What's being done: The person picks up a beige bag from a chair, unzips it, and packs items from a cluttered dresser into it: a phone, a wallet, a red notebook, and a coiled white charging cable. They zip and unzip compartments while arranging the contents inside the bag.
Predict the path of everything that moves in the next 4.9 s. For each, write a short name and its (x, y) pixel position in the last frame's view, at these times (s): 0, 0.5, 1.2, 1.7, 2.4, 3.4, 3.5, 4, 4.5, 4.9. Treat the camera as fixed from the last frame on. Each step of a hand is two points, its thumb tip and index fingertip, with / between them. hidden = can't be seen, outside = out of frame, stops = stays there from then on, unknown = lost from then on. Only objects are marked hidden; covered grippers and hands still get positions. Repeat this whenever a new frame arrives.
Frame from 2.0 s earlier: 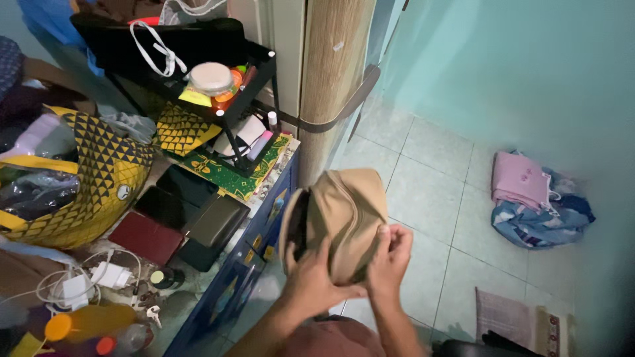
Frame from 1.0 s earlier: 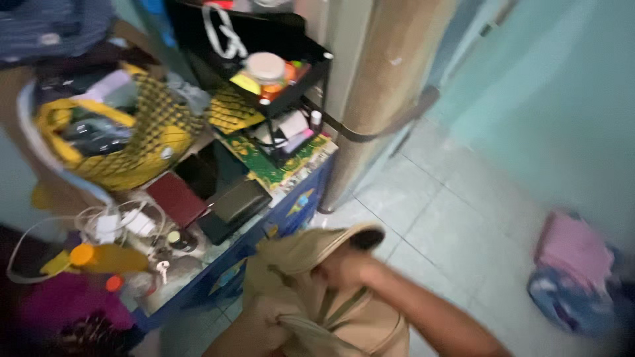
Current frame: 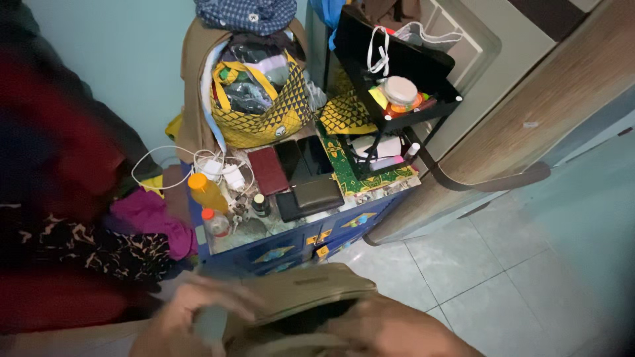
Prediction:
beige bag: (300, 312) (275, 292) (293, 235) (288, 253) (304, 261) (313, 266) (310, 264) (307, 273) (308, 264) (308, 260)
left hand: (230, 352)/(260, 319) (266, 285)/(269, 269) (276, 211)/(275, 210) (284, 251)/(280, 234) (293, 216)/(289, 212) (328, 200)/(327, 199) (320, 203)/(321, 193) (286, 311)/(306, 272) (269, 294)/(278, 280) (278, 285)/(290, 259)
right hand: (332, 356)/(325, 345) (302, 335)/(294, 330) (325, 256)/(328, 258) (317, 276)/(313, 275) (322, 295)/(314, 285) (318, 304)/(328, 282) (309, 303)/(320, 287) (325, 252)/(327, 229) (338, 204)/(339, 197) (337, 207)/(339, 197)

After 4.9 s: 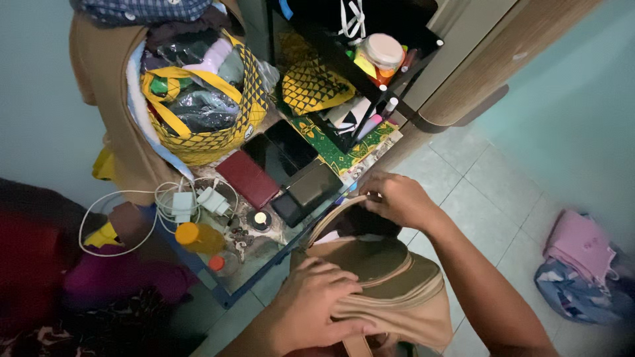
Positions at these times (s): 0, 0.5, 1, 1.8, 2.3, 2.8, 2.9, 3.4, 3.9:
beige bag: (372, 280) (373, 272) (352, 245) (344, 234) (338, 227) (347, 235) (352, 238) (363, 260) (370, 294)
dark smartphone: (292, 144) (292, 144) (292, 144) (288, 139) (286, 135) (290, 128) (295, 129) (323, 130) (372, 193)
left hand: (371, 329)/(359, 290) (368, 313)/(363, 281) (334, 221)/(328, 198) (326, 198)/(321, 190) (328, 197)/(321, 186) (327, 205)/(323, 202) (329, 207)/(326, 204) (328, 209)/(333, 201) (336, 220)/(341, 210)
right hand: (366, 206)/(362, 194) (317, 154)/(318, 153) (305, 152)/(306, 144) (293, 160)/(308, 142) (293, 159)/(309, 138) (300, 135)/(306, 126) (301, 134)/(305, 127) (335, 142)/(332, 135) (380, 209)/(380, 179)

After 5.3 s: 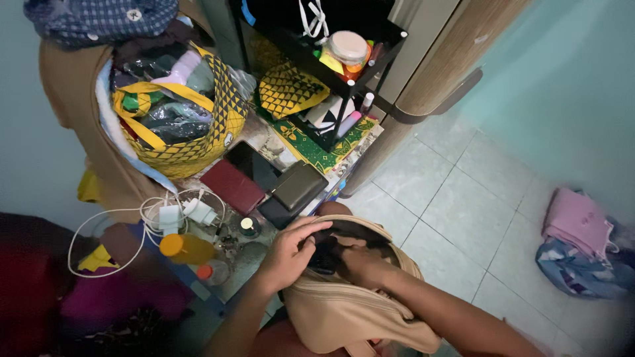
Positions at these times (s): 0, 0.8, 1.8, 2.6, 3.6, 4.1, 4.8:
beige bag: (352, 293) (357, 291) (322, 246) stops
black smartphone in a clear case: (252, 165) (252, 165) (252, 165) (254, 163) (251, 162) (262, 149) (280, 137)
left hand: (311, 240)/(328, 224) (321, 238)/(329, 223) (262, 173)/(261, 165) (259, 166)/(257, 165) (261, 159)/(251, 163) (269, 160)/(260, 164) (276, 165)/(268, 156)
right hand: (342, 274)/(331, 252) (340, 265)/(322, 248) (274, 169)/(276, 168) (265, 170)/(275, 161) (263, 164)/(268, 165) (273, 150)/(278, 147) (295, 138)/(296, 137)

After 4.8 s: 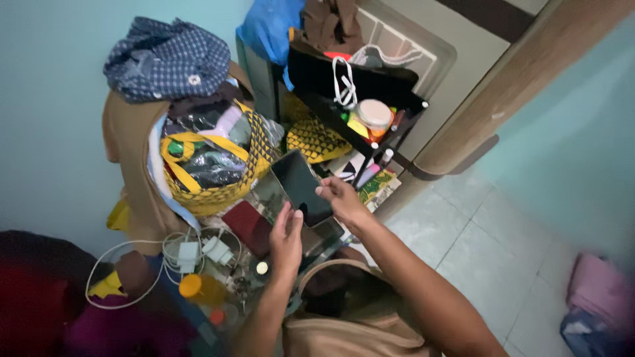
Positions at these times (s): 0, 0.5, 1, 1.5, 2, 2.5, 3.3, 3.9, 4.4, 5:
beige bag: (352, 315) (362, 352) (359, 345) (361, 353) (363, 355) outside (350, 341) (333, 318) stops
black smartphone in a clear case: (303, 187) (328, 257) (344, 296) (342, 318) (338, 314) (339, 314) (330, 312) stops
left hand: (297, 215)/(290, 205) (315, 276)/(316, 265) (322, 301)/(326, 279) (326, 292)/(324, 283) (338, 295)/(336, 289) (339, 309)/(336, 300) (314, 275)/(312, 269) (249, 228)/(248, 225) (247, 230)/(252, 231) (239, 226)/(249, 231)
right hand: (318, 191)/(318, 190) (350, 270)/(348, 261) (365, 309)/(347, 289) (368, 321)/(347, 298) (354, 317)/(338, 301) (355, 311)/(346, 296) (277, 248)/(276, 243) (263, 229)/(267, 221) (265, 229)/(270, 226) (262, 228)/(265, 230)

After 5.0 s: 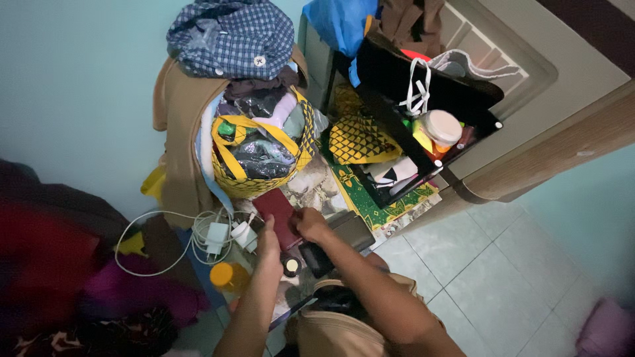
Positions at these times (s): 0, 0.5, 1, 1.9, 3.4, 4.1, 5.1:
beige bag: (347, 322) (347, 322) (347, 322) (362, 339) outside outside (373, 346)
dark red notebook-style wallet: (278, 215) (279, 213) (293, 220) (382, 237) (411, 355) (402, 345) outside
left hand: (271, 215)/(278, 220) (272, 211)/(281, 209) (289, 220)/(292, 218) (351, 324)/(347, 294) (405, 328)/(389, 324) (400, 332)/(386, 324) (362, 310)/(363, 312)
right hand: (292, 220)/(294, 222) (297, 217)/(297, 209) (306, 222)/(310, 207) (378, 252)/(378, 224) (410, 352)/(402, 329) (408, 349)/(413, 351) outside

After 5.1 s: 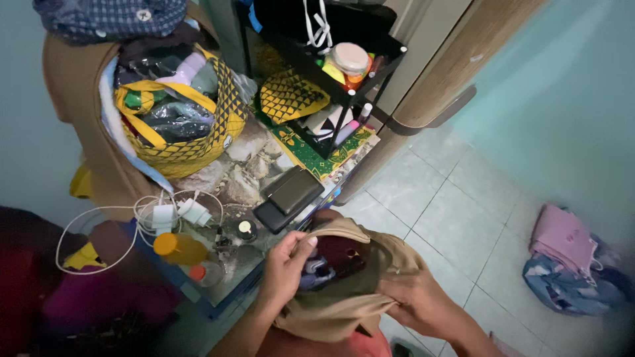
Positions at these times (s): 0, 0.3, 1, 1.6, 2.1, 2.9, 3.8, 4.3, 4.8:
beige bag: (342, 283) (350, 283) (348, 270) (344, 266) (337, 262) (337, 263) (347, 257) (347, 194) (352, 199)
left hand: (313, 244)/(316, 247) (310, 252)/(314, 254) (304, 262)/(299, 243) (298, 260)/(298, 252) (298, 261)/(285, 240) (307, 275)/(304, 255) (326, 246)/(329, 239) (322, 218)/(312, 198) (335, 247)/(320, 229)
right hand: (381, 307)/(382, 298) (391, 322)/(382, 306) (374, 326)/(362, 269) (374, 293)/(372, 276) (366, 267)/(364, 250) (357, 276)/(356, 260) (382, 251)/(370, 228) (402, 163)/(408, 132) (377, 120)/(372, 116)

